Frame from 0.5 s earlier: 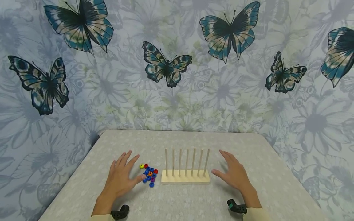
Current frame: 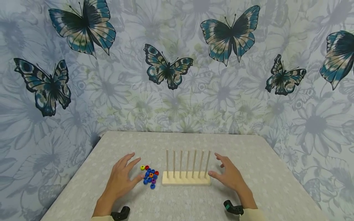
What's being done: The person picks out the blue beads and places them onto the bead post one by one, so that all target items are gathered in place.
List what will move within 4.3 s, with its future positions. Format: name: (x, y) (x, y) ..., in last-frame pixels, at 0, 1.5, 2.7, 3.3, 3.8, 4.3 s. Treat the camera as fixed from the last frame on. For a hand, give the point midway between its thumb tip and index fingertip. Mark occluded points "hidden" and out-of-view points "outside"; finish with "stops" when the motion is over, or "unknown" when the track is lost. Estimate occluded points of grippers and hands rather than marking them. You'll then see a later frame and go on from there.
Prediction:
left hand: (138, 167) (146, 178) (149, 186) stops
right hand: (207, 162) (198, 176) stops

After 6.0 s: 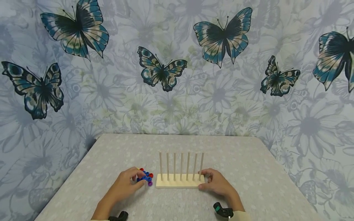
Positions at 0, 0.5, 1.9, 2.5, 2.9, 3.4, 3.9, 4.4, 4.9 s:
blue bead: (147, 179) (147, 166) (152, 146) (154, 147) (158, 149) (160, 151) stops
left hand: (142, 179) (144, 167) (148, 147) (150, 148) (155, 150) (157, 151) stops

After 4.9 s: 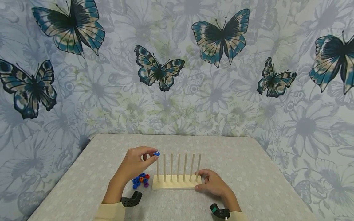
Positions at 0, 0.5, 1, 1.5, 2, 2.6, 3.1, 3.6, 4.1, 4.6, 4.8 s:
blue bead: (157, 154) (158, 158) (158, 180) stops
left hand: (153, 155) (153, 154) (153, 154) (151, 153) (147, 151) (137, 157) (128, 163) (125, 169) (124, 172) (126, 174) (127, 175)

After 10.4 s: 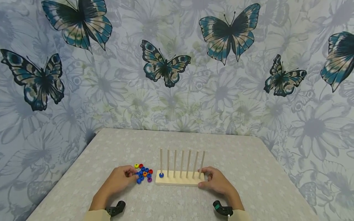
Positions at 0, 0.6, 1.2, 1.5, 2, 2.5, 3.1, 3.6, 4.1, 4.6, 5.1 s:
blue bead: (138, 174) (137, 171) (136, 166) (137, 164) (140, 161) (139, 156) (144, 147) (149, 140) (153, 140) (154, 142) (157, 144)
left hand: (134, 175) (132, 172) (132, 166) (133, 165) (136, 162) (135, 157) (140, 148) (146, 142) (149, 142) (150, 143) (153, 145)

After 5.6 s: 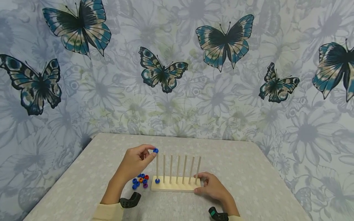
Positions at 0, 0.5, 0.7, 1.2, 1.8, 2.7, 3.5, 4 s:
blue bead: (156, 150) (156, 151) (157, 152) (157, 153) (158, 154) (158, 179) stops

